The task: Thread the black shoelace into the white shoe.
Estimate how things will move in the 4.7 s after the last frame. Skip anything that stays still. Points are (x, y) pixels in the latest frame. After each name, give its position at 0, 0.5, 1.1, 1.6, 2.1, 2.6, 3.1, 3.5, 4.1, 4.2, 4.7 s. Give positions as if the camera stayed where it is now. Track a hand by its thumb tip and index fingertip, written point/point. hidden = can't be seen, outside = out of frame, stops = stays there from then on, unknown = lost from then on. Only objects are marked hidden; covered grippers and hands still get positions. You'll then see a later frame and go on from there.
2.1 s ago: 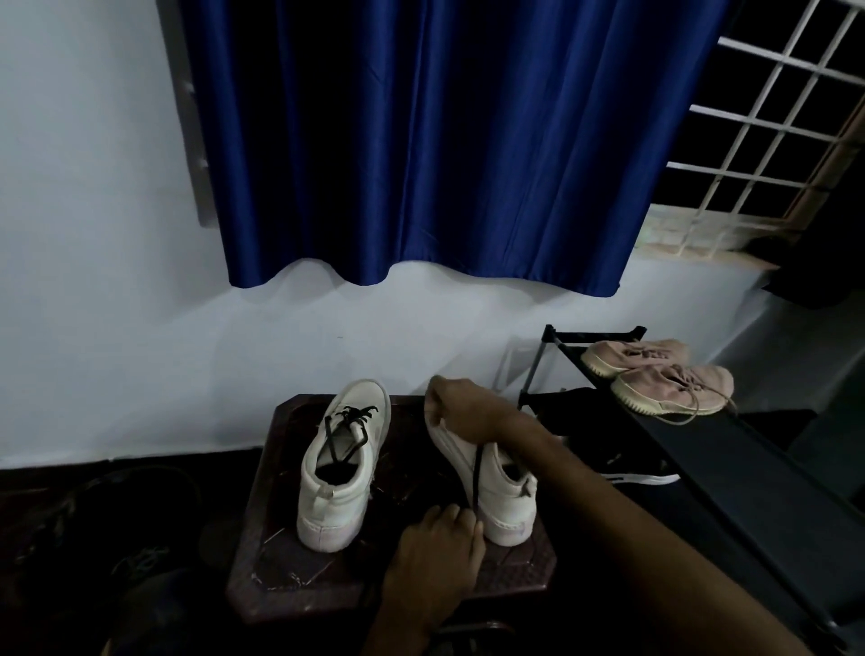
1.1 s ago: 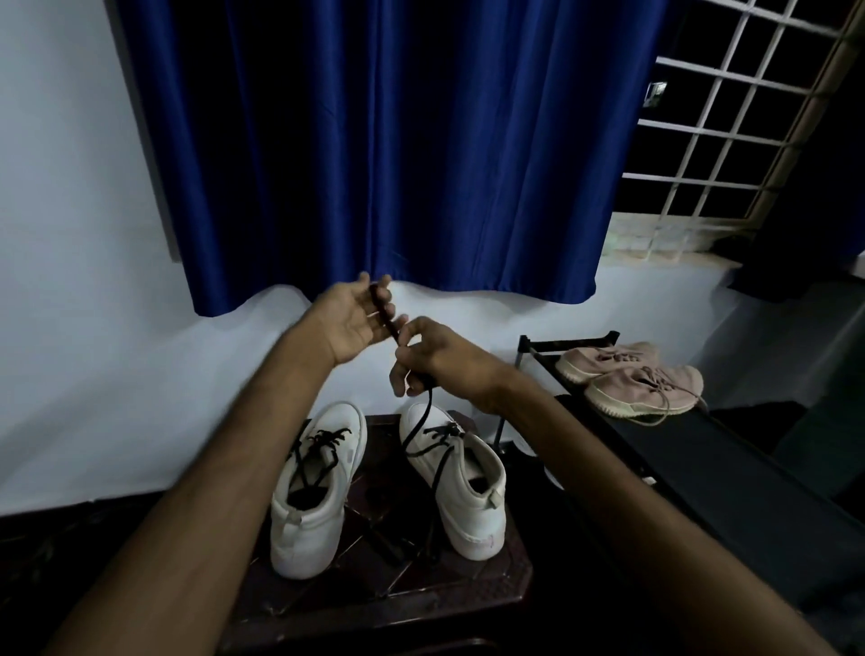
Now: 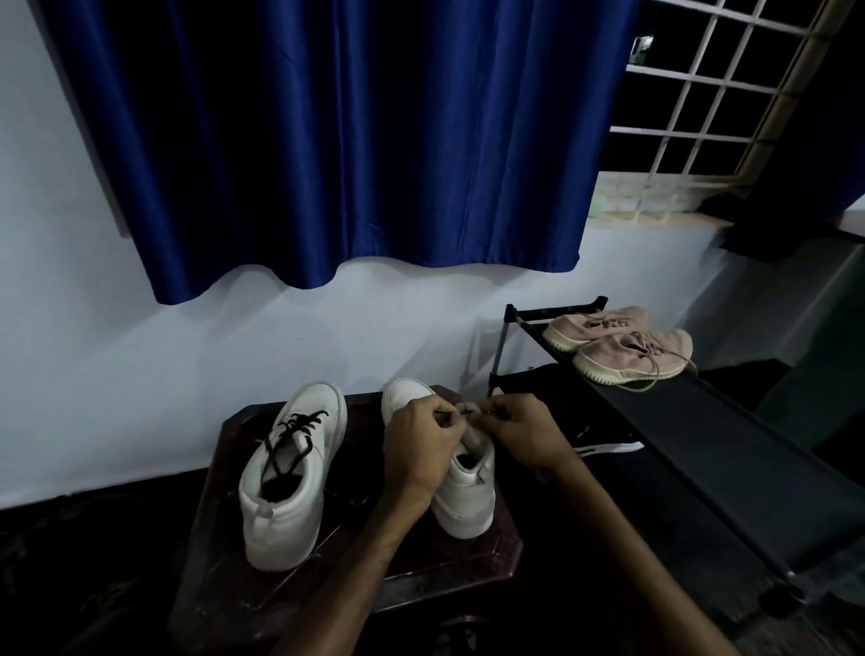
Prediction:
white sneaker: (453, 471) (459, 473) (444, 473) (441, 473) (430, 460) (435, 464) (440, 457) stops
black shoelace: (457, 418) (459, 418) (459, 415) (456, 416) (449, 413) (441, 407) (440, 403) (447, 423) stops
left hand: (458, 412)/(457, 413) (465, 410)/(454, 413) (459, 416)/(454, 416) (457, 402)/(452, 399) (449, 414)/(431, 402) (439, 419)/(435, 413) (440, 416)/(435, 412) (445, 419)/(438, 410) (444, 421)/(436, 412) stops
right hand: (468, 415)/(471, 423) (469, 414)/(467, 415) (467, 415)/(462, 416) (466, 410)/(461, 412) (466, 423)/(457, 434) (439, 412)/(451, 422) (442, 411)/(449, 416) (477, 471)/(472, 467) (472, 472)/(466, 473) (487, 492)/(480, 488) (486, 498)/(479, 489)

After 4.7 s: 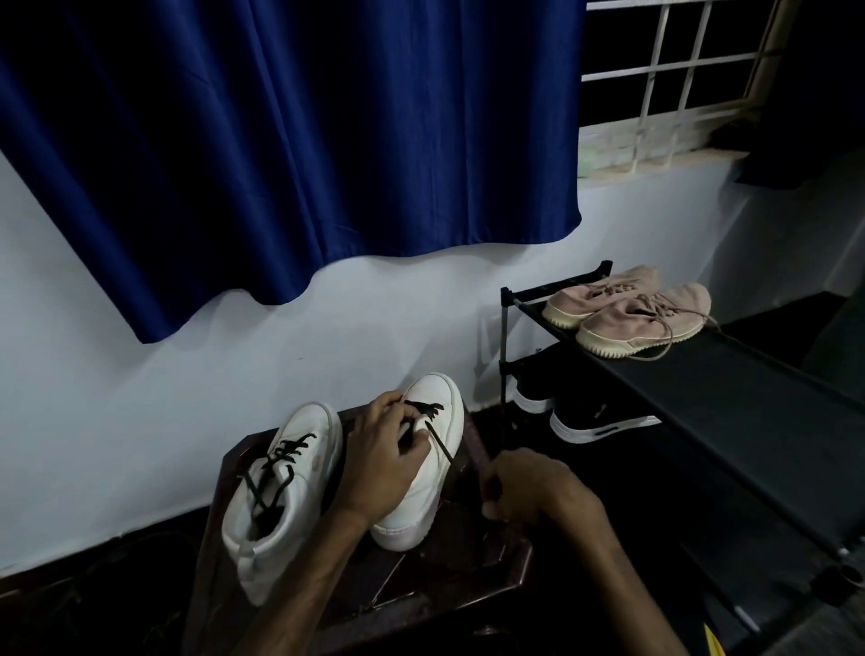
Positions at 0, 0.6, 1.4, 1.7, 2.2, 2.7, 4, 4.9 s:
black shoelace: (434, 431) (432, 431) (421, 411) (426, 422) (420, 414) (397, 411) (337, 158) (345, 179)
left hand: (424, 432)/(421, 423) (424, 434)/(419, 424) (425, 430)/(414, 416) (420, 433)/(402, 414) (396, 423)/(398, 440) (376, 403)/(381, 430) outside outside
right hand: (485, 503)/(480, 494) (481, 493)/(475, 485) (421, 417)/(432, 434) (447, 439)/(456, 446) (410, 438)/(430, 433) (427, 411)/(440, 408) outside outside

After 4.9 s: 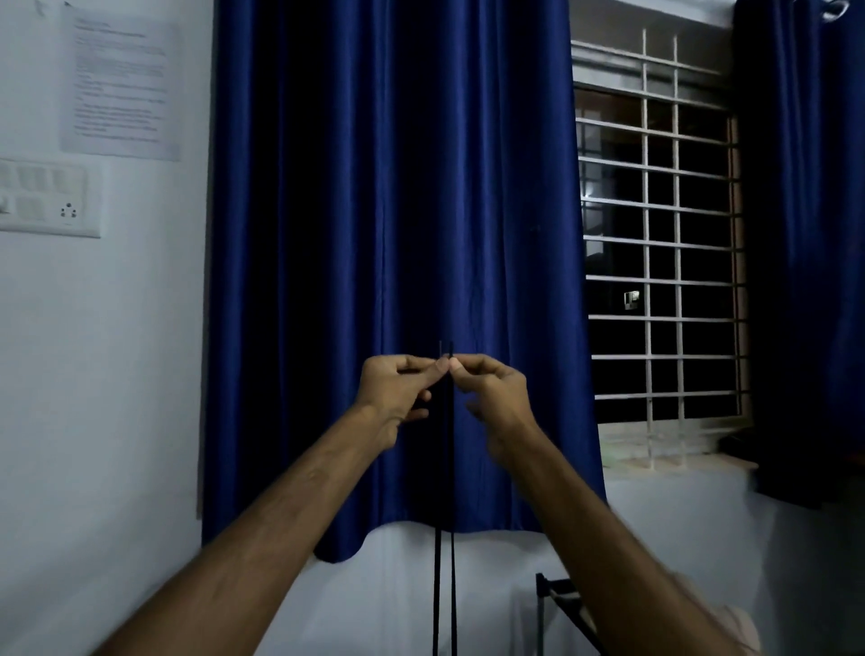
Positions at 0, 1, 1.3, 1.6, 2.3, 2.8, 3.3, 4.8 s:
black shoelace: (445, 514) outside outside (420, 655) (430, 651) (405, 655) outside outside
left hand: (449, 358)/(441, 366) (447, 532)/(459, 556) (437, 533)/(448, 561) (427, 527)/(438, 552) (448, 529)/(450, 568) (421, 524)/(430, 554) (446, 607)/(441, 617) outside
right hand: (451, 366)/(446, 362) (461, 572)/(441, 579) (451, 564)/(433, 627) (444, 588)/(436, 628) (439, 566)/(430, 595) (471, 526)/(470, 558) (454, 600)/(448, 625) outside

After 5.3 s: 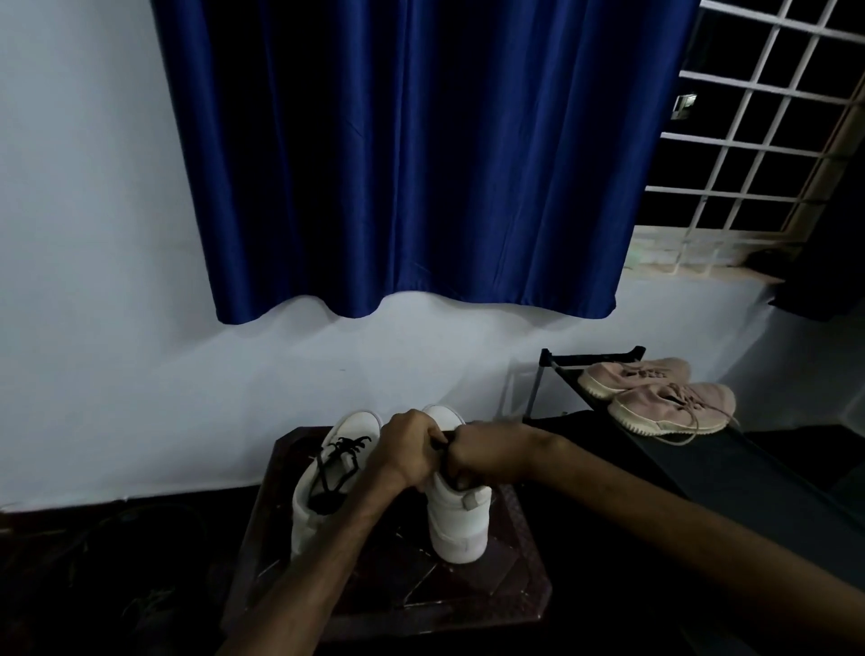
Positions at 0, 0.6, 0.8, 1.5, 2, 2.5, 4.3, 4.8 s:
white sneaker: (454, 491) (457, 489) (454, 491) (458, 493) (453, 487) (429, 481) hidden hidden
white sneaker: (331, 480) (331, 480) (331, 480) (331, 480) (331, 480) (342, 498) hidden hidden
black shoelace: (443, 448) (461, 451) (449, 446) (457, 444) (443, 446) (443, 446) hidden hidden
left hand: (441, 446)/(449, 446) (456, 451)/(447, 445) (449, 452)/(444, 447) (452, 453)/(446, 449) (425, 449)/(426, 440) (368, 550)/(345, 516) unknown
right hand: (468, 473)/(482, 473) (482, 467)/(495, 451) (466, 455)/(466, 445) (460, 460)/(463, 451) (459, 507)/(463, 495) (430, 499)/(441, 505) unknown

